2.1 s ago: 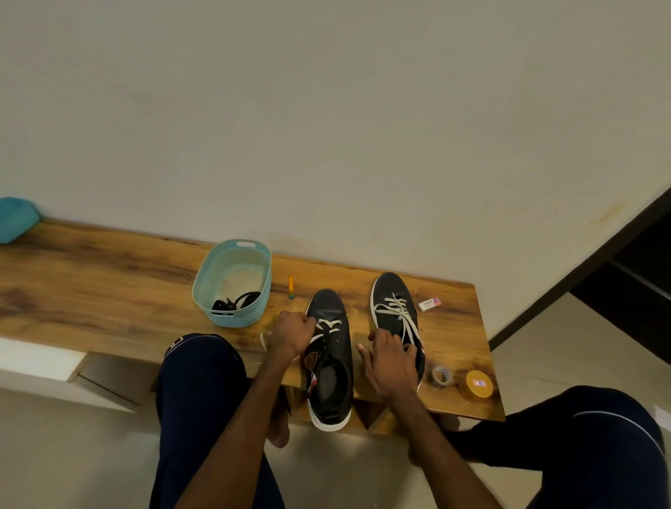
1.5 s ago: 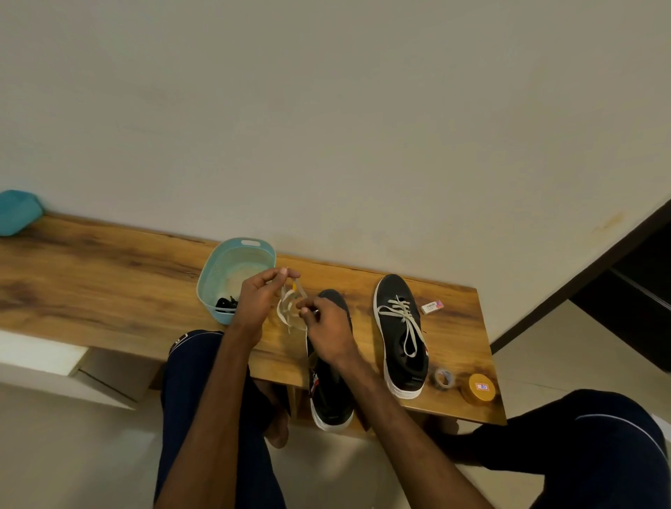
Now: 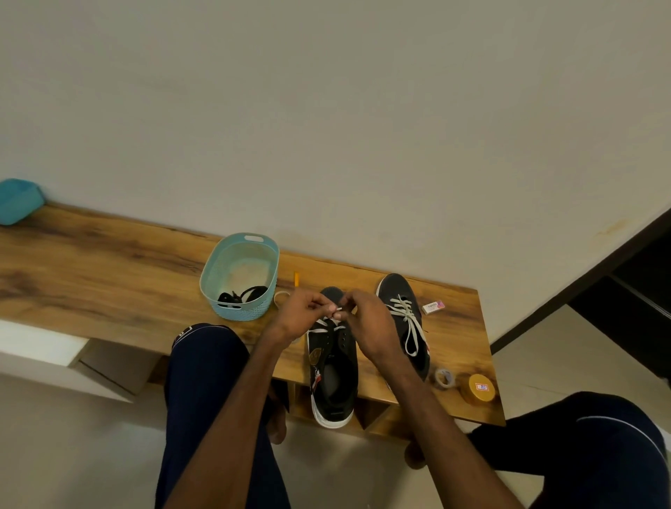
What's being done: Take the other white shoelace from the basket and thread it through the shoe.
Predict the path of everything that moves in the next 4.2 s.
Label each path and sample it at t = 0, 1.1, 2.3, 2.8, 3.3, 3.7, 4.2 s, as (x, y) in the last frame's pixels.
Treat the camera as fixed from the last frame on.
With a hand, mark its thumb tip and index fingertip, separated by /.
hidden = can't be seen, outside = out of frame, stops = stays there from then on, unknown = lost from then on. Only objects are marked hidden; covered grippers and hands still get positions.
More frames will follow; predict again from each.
white shoelace: (328, 318) (338, 324) (346, 331) (346, 331) (336, 331) (334, 330) (342, 327)
left hand: (331, 307)/(334, 311) (344, 330)/(333, 317) (342, 345)/(304, 321) (343, 345)/(302, 333) (308, 337)/(302, 329) (292, 327)/(274, 314) (332, 350)/(324, 338)
right hand: (333, 316)/(341, 308) (361, 339)/(352, 333) (389, 286)/(386, 287) (369, 318)/(365, 324) (357, 336)/(358, 324) (359, 337)/(365, 331) (363, 322)/(361, 317)

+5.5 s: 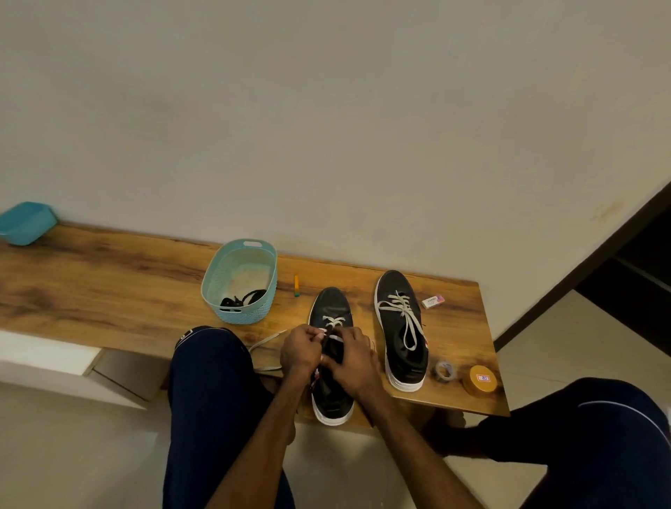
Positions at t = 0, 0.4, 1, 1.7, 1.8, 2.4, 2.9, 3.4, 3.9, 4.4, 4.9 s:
white shoelace: (330, 327) (320, 330) (333, 330) (320, 332) (317, 333) (320, 331) (294, 330) (314, 332) (336, 327) (343, 326) (345, 327)
left hand: (316, 333)/(318, 334) (226, 282)/(231, 279) (323, 339)/(314, 344) (288, 354)/(286, 350) (286, 354)/(284, 349) (276, 312)/(277, 308) (276, 281)/(291, 288) (305, 298)/(316, 301) (338, 326)/(335, 332) (345, 329)/(338, 324) (344, 326)/(338, 321)
right hand: (319, 355)/(336, 329) (325, 358)/(365, 326) (326, 360)/(363, 329) (333, 338)/(348, 316) (328, 325)/(329, 313) (307, 283)/(301, 304) (302, 328)/(299, 348) (335, 357)/(345, 335) (356, 339)/(351, 332) (360, 340)/(353, 333) (359, 331)/(348, 337)

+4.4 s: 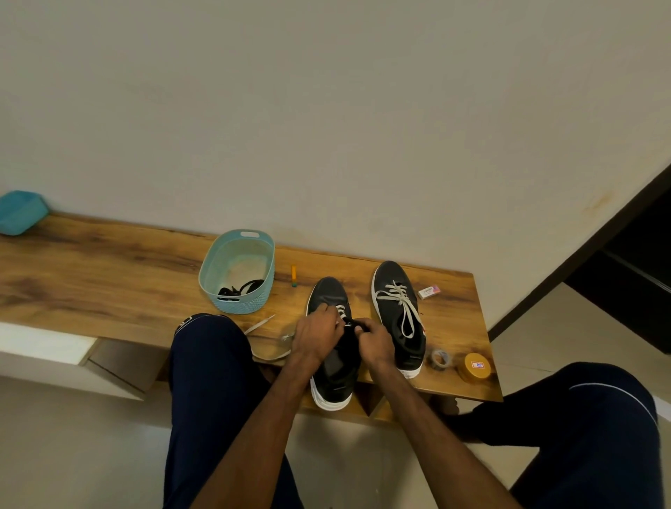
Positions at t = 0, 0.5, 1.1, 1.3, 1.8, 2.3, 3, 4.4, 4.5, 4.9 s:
white shoelace: (341, 315) (343, 316) (344, 318) (337, 317) (342, 316) (339, 318) (328, 317) (290, 331) (290, 337) (321, 319)
left hand: (343, 317)/(336, 313) (342, 315)/(336, 310) (333, 336)/(300, 317) (332, 335)/(305, 328) (329, 337)/(306, 330) (324, 326)/(323, 331) (314, 323)/(319, 328) (241, 275)/(253, 272) (247, 277)/(259, 274) (275, 288)/(277, 289)
right hand: (358, 329)/(351, 321) (357, 319)/(346, 326) (396, 259)/(390, 261) (355, 303)/(354, 306) (383, 295)/(380, 294) (394, 324)/(397, 299) (328, 327)/(330, 326) (319, 324)/(316, 317) (320, 325)/(320, 318) (314, 249)/(311, 271)

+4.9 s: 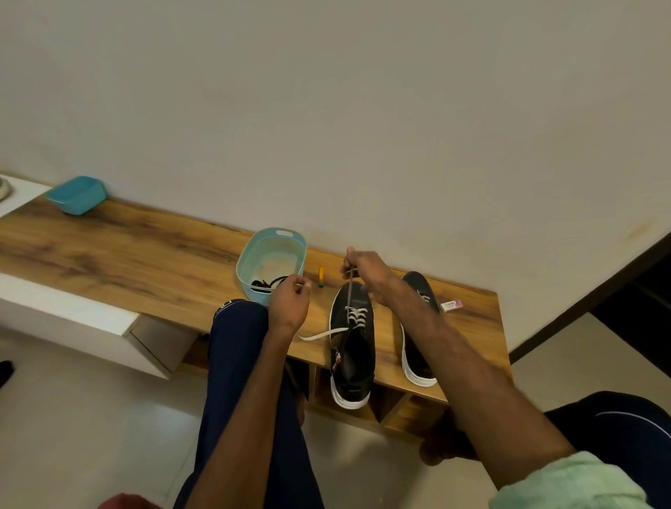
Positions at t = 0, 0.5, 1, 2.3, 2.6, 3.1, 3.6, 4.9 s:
white shoelace: (348, 317) (323, 306) (322, 310) (361, 318) (363, 319) (367, 326) (361, 324) (370, 327)
left hand: (307, 283)/(309, 285) (319, 276)/(333, 291) (325, 281)/(333, 276) (365, 326)/(363, 325) (365, 327)/(361, 324) (360, 343)/(333, 309) (357, 339)/(327, 323) (349, 259)/(362, 258)
right hand: (349, 250)/(344, 270) (323, 307)/(317, 318) (322, 324)/(323, 338) (376, 332)/(373, 334) (378, 326)/(374, 335) (439, 284)/(434, 281) (386, 331)/(384, 337) (426, 283)/(425, 280)

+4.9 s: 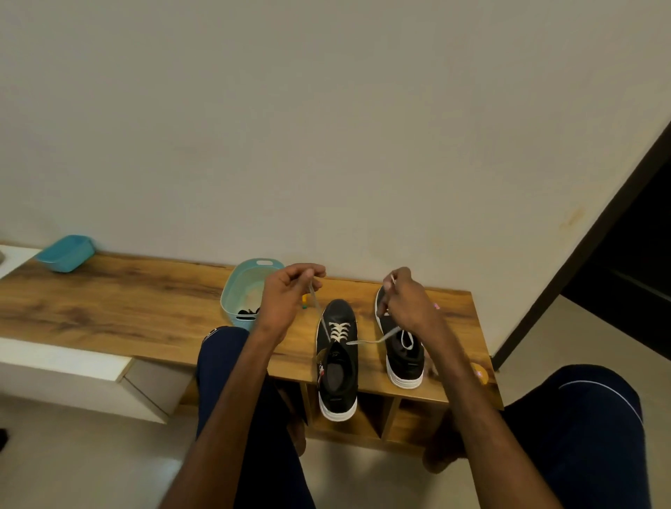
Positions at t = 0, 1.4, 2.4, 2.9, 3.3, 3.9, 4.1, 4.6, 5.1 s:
white shoelace: (340, 333) (335, 319) (338, 302) (331, 302) (331, 300) (335, 301) (334, 305) (340, 337) (338, 338)
left hand: (312, 273)/(323, 271) (331, 259)/(329, 255) (335, 296)/(323, 297) (320, 283)/(309, 286) (317, 279)/(307, 282) (297, 268)/(302, 273) (275, 280)/(286, 279) (321, 335)/(313, 330) (311, 331)/(308, 334)
right hand: (385, 286)/(385, 284) (341, 259)/(340, 260) (346, 262)/(340, 267) (333, 272)/(331, 275) (329, 283)/(331, 275) (353, 273)/(348, 269) (371, 279)/(365, 276) (381, 327)/(379, 317) (366, 343)/(362, 334)

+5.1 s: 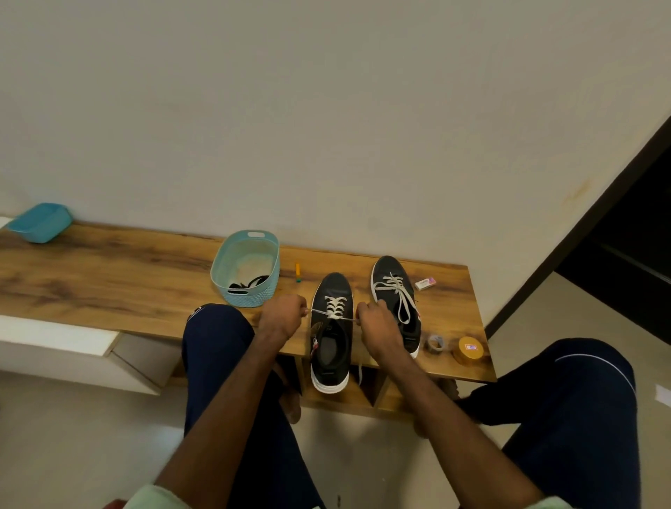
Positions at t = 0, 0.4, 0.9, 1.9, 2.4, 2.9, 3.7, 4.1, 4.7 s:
left hand: (307, 305)/(304, 309) (304, 311)/(303, 314) (332, 291)/(337, 296) (338, 297)/(329, 288) (338, 303)/(328, 285) (340, 313)/(328, 307) (337, 311)/(326, 308) (335, 306)/(329, 306) (315, 309)/(306, 311)
right hand: (363, 318)/(360, 309) (360, 317)/(355, 329) (350, 295)/(343, 300) (347, 297)/(338, 289) (338, 299)/(334, 299) (340, 292)/(343, 298) (342, 307)/(340, 306) (339, 309)/(339, 304) (368, 323)/(370, 325)

